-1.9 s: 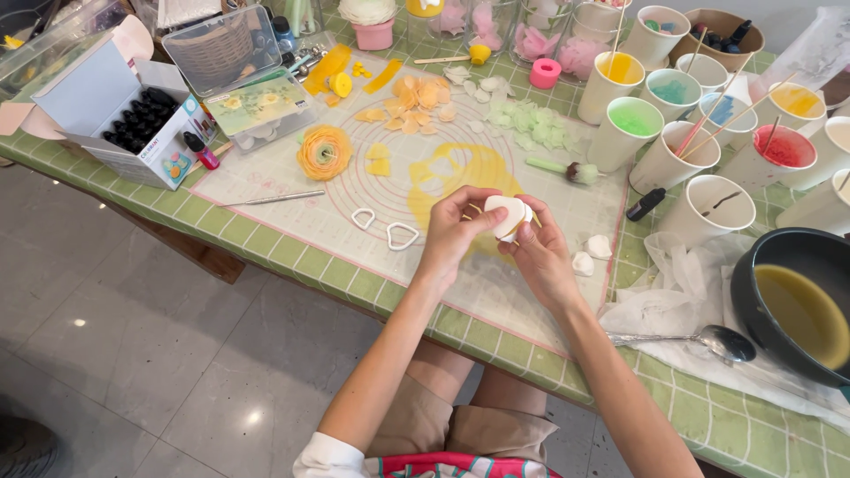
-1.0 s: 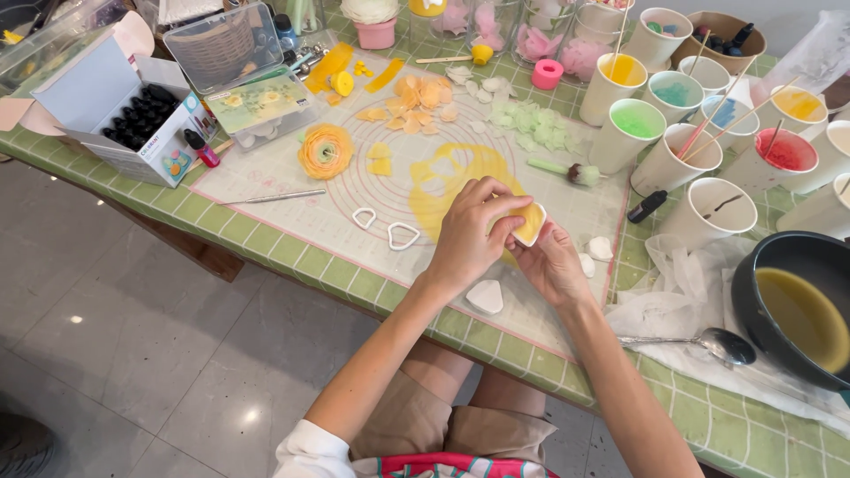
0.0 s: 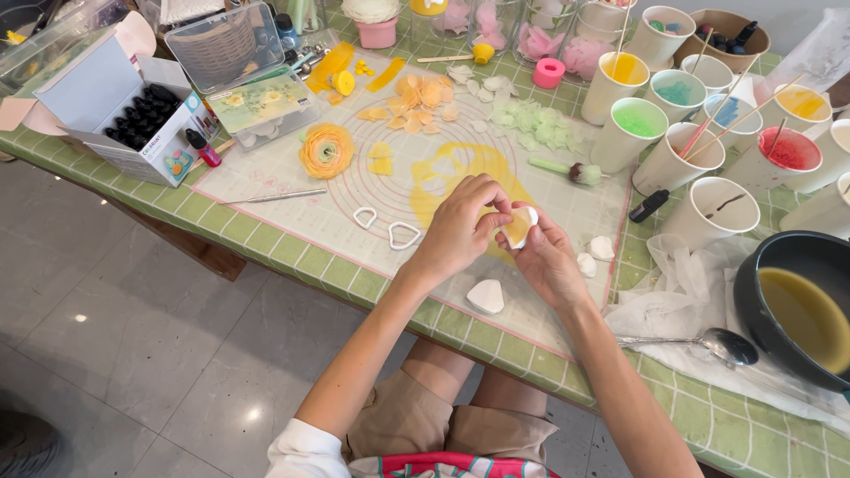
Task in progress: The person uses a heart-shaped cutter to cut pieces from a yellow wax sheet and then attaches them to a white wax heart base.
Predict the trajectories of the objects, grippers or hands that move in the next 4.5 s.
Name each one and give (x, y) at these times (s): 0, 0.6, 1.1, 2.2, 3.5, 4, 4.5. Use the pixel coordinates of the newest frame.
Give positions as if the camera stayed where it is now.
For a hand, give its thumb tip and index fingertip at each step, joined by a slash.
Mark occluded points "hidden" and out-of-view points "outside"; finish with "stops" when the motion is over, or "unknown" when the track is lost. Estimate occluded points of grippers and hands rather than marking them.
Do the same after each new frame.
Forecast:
white petal mold base half: (523, 226) (546, 241) (542, 246) (540, 249) (551, 235) (492, 220) (471, 203)
larger white heart-shaped cutter: (404, 235) (404, 235) (404, 235) (404, 235) (405, 224) (436, 203) (438, 202)
yellow wax petal: (517, 227) (492, 209) (497, 210) (499, 210) (368, 193) stops
left hand: (508, 218)/(501, 211) (492, 207)/(489, 184) (493, 205)/(489, 186) (497, 213)/(497, 196) (410, 240)/(401, 210) (441, 217)/(441, 172) (438, 219)/(439, 191)
right hand: (537, 228)/(513, 206) (513, 233)/(520, 217) (512, 232)/(521, 210) (509, 233)/(513, 222) (529, 210)/(517, 215) (461, 225)/(464, 210) (445, 218)/(446, 196)

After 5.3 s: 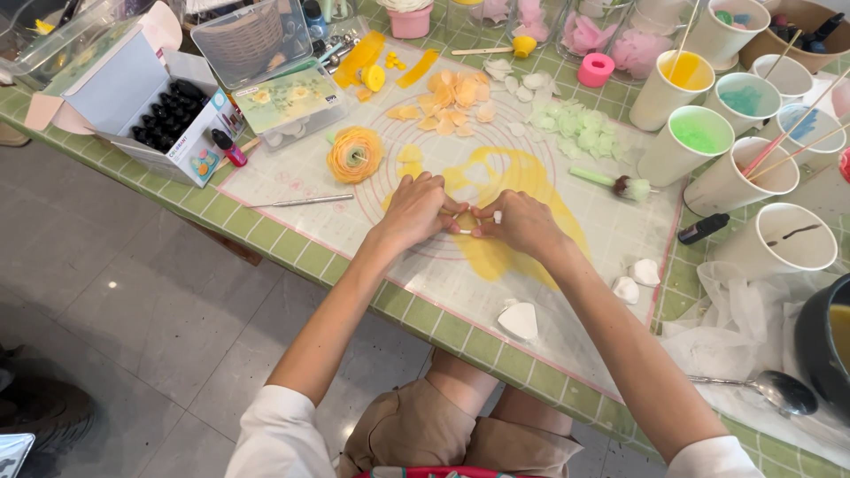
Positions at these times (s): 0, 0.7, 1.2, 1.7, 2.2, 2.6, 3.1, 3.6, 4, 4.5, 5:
white petal mold base half: (498, 216) (494, 216) (522, 218) (533, 246) (529, 247) (534, 248) (546, 253) (536, 266) stops
larger white heart-shaped cutter: (465, 222) (461, 223) (467, 224) (472, 220) (458, 206) (463, 209) (516, 233) (512, 246) (517, 255) (519, 258) (504, 268)
left hand: (452, 234)/(463, 209) (456, 228)/(461, 205) (469, 236)/(461, 209) (482, 231)/(470, 214) (469, 216)/(459, 194) (453, 192)/(458, 173) (495, 211)/(504, 206) (525, 236)/(531, 228) (526, 245)/(537, 240) (520, 244)/(539, 231) (495, 257)/(522, 230)
right hand: (475, 236)/(477, 216) (471, 235)/(477, 212) (498, 223)/(497, 190) (493, 260)/(511, 223) (490, 267)/(510, 226) (494, 255)/(506, 201) (507, 245)/(518, 199) (544, 228)/(503, 252) (549, 234)/(509, 255) (551, 235)/(509, 242) (534, 236)/(516, 250)

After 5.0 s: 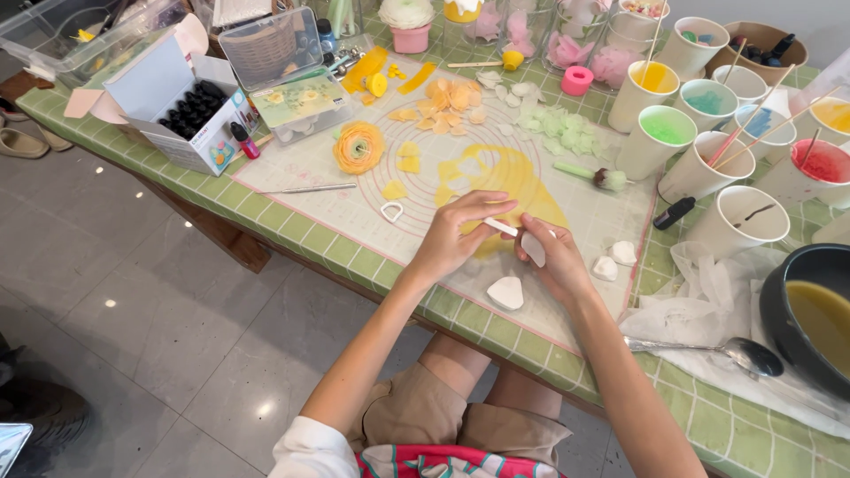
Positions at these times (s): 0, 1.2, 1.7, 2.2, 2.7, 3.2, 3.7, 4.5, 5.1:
white petal mold lid half: (506, 292) (506, 292) (506, 292) (506, 292) (506, 292) (506, 292) (517, 295) (540, 217) (544, 216)
white petal mold base half: (534, 247) (533, 252) (533, 245) (529, 239) (529, 234) (523, 233) (536, 225) (540, 224) (544, 221)
larger white heart-shaped cutter: (501, 227) hidden hidden hidden (450, 240) stops
yellow wax petal: (506, 220) (520, 212) (528, 232) (529, 236) (529, 232) (522, 232) (536, 224) hidden hidden
left hand: (493, 228)/(516, 202) (511, 207)/(508, 205) (521, 220)/(517, 219) (525, 231)/(526, 225) (522, 224)/(528, 212) (521, 224)/(517, 208) (520, 300)/(512, 272) (560, 227)/(527, 207) (563, 233)/(532, 202)
right hand: (527, 217)/(512, 231) (536, 221)/(513, 220) (550, 220)/(534, 223) (552, 215)/(526, 212) (550, 217)/(523, 206) (530, 232)/(517, 209) (559, 214)/(540, 200) (568, 215)/(544, 201) (569, 215)/(545, 198)

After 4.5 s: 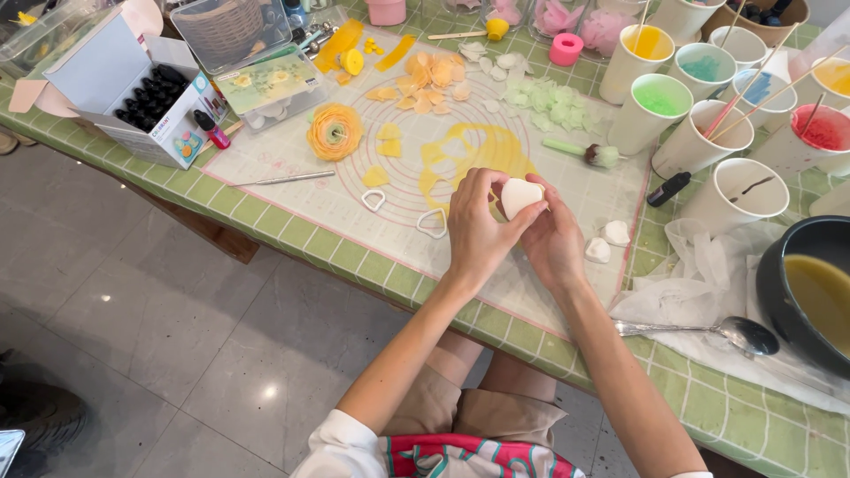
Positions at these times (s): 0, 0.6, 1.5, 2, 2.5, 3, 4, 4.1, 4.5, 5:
white petal mold lid half: (521, 197) (526, 196) (522, 200) (520, 205) (510, 202) (515, 206) (533, 202) (531, 202) (533, 210) (523, 196)
left hand: (544, 205)/(509, 186) (547, 212)/(514, 181) (513, 205)/(506, 194) (520, 211)/(506, 179) (507, 199)/(503, 186) (514, 198)/(512, 198) (533, 209)/(529, 201) (529, 211)/(529, 204) (523, 222)/(527, 214) (519, 201)/(528, 198)
right hand: (554, 192)/(528, 177) (554, 192)/(529, 175) (523, 208)/(526, 188) (521, 210)/(526, 189) (507, 216)/(520, 189) (515, 215)/(527, 205) (538, 206)/(533, 178) (541, 204)/(531, 185) (555, 201)/(537, 192) (564, 202)/(545, 163)

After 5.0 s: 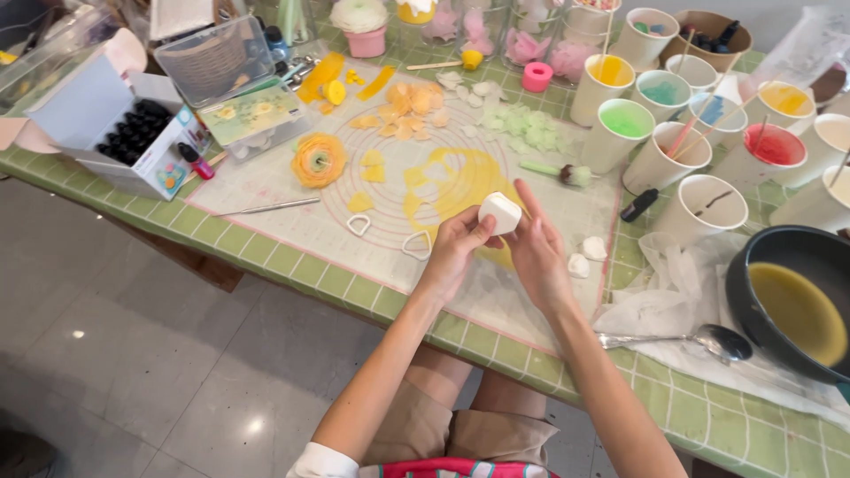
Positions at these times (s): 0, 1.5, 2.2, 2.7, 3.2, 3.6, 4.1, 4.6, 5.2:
white petal mold lid half: (498, 215) (474, 285) stops
white petal mold base half: (505, 207) (515, 223) (520, 226) (535, 240) (514, 251) (514, 249) (517, 245) (531, 235) (533, 236)
larger white heart-shaped cutter: (416, 246) (416, 246) (416, 246) (416, 246) (416, 246) (416, 246) (416, 246) (416, 246) (430, 213)
yellow wax petal: hidden (514, 222) (504, 214) (487, 219) (467, 230) (472, 228) (443, 214) (379, 185) (373, 194)
left hand: (494, 220)/(503, 216) (479, 240)/(481, 229) (508, 198)/(509, 195) (489, 202)/(490, 190) (472, 210)/(472, 194) (467, 217)/(466, 197) (445, 204)/(441, 189) (373, 184)/(371, 165) (438, 231)/(433, 203)
right hand: (535, 220)/(516, 184) (542, 221)/(507, 205) (540, 210)/(511, 199) (509, 226)/(507, 220) (483, 242)/(483, 229) (482, 240)/(489, 218) (487, 236)/(488, 215) (545, 203)/(527, 202) (548, 203)/(529, 204)

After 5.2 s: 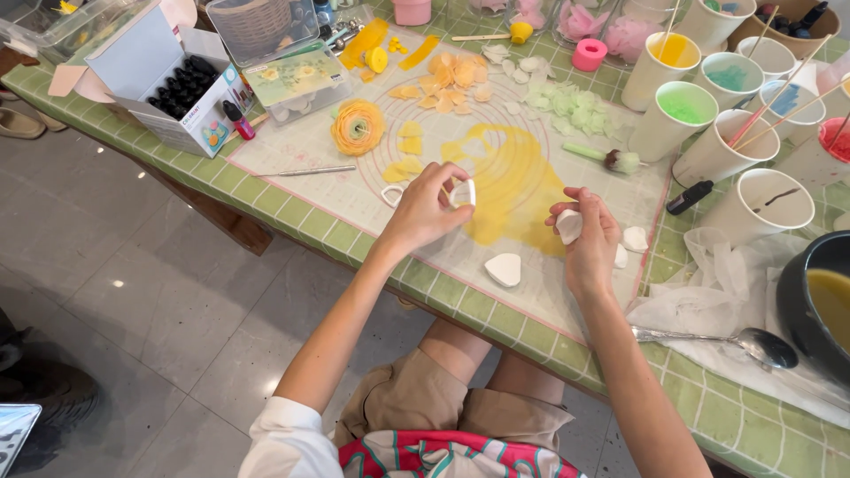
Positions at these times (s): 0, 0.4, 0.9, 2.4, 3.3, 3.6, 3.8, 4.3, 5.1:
white petal mold base half: (568, 226) (565, 227) (564, 228) hidden (515, 227) (546, 229) stops
larger white heart-shaped cutter: (462, 194) (482, 210) (483, 216) (494, 227) (480, 232) (474, 239) (475, 239) (474, 239) (454, 200)
left hand: (469, 214)/(466, 184) (489, 227)/(471, 218) (491, 233)/(473, 221) (472, 247)/(474, 217) (468, 243)/(473, 215) (463, 228)/(482, 214) (460, 232)/(484, 219) (465, 243)/(483, 217) (461, 203)/(465, 196)
right hand: (588, 192)/(567, 192) (583, 194)/(561, 197) (581, 194)/(559, 197) (478, 241)/(492, 229) (487, 233)/(496, 221) (522, 226)/(522, 207) (525, 226)/(518, 207) (530, 231)/(522, 217) (525, 234)/(521, 218)

